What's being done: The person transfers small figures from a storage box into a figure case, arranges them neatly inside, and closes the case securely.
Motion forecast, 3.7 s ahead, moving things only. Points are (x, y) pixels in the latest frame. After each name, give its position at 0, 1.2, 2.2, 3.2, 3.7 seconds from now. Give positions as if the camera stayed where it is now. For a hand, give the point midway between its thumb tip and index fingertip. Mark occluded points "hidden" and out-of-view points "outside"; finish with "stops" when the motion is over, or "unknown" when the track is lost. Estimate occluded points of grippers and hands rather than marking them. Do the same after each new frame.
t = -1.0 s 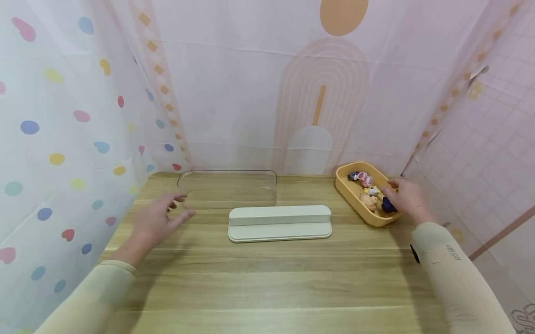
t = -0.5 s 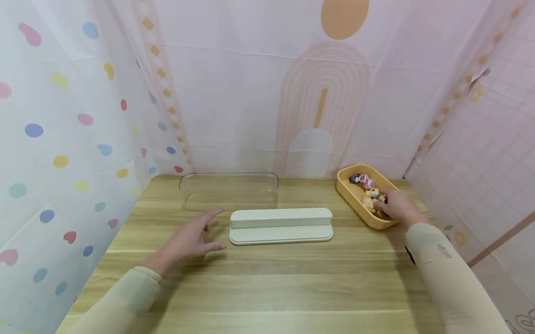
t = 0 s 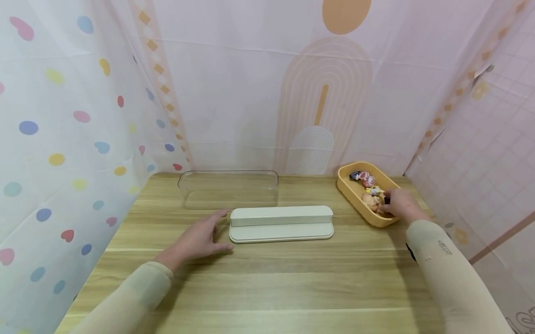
purple and yellow figurine: (387, 201) (387, 201) (386, 199) (386, 192) (369, 179)
right hand: (369, 202) (370, 196) (373, 200) (371, 188) (353, 177)

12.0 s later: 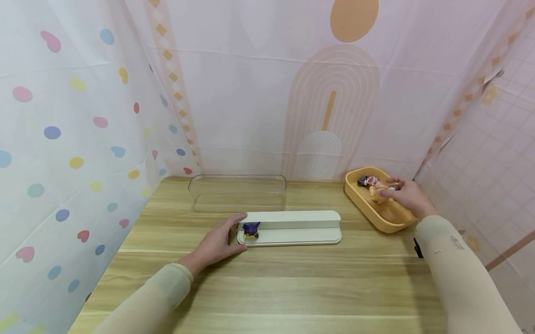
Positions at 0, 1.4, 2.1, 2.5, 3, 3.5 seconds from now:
peach and white figurine: (380, 193) (380, 203) (378, 198) (379, 185) (346, 186) (305, 204)
right hand: (368, 187) (364, 196) (362, 199) (364, 185) (335, 187) (294, 204)

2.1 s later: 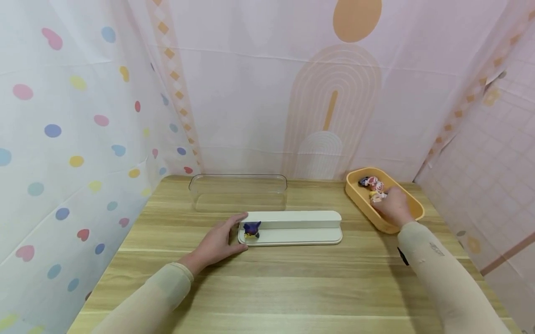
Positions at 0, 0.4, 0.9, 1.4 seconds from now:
peach and white figurine: (379, 199) (380, 186) (347, 186) (306, 204)
right hand: (363, 200) (365, 185) (336, 187) (295, 204)

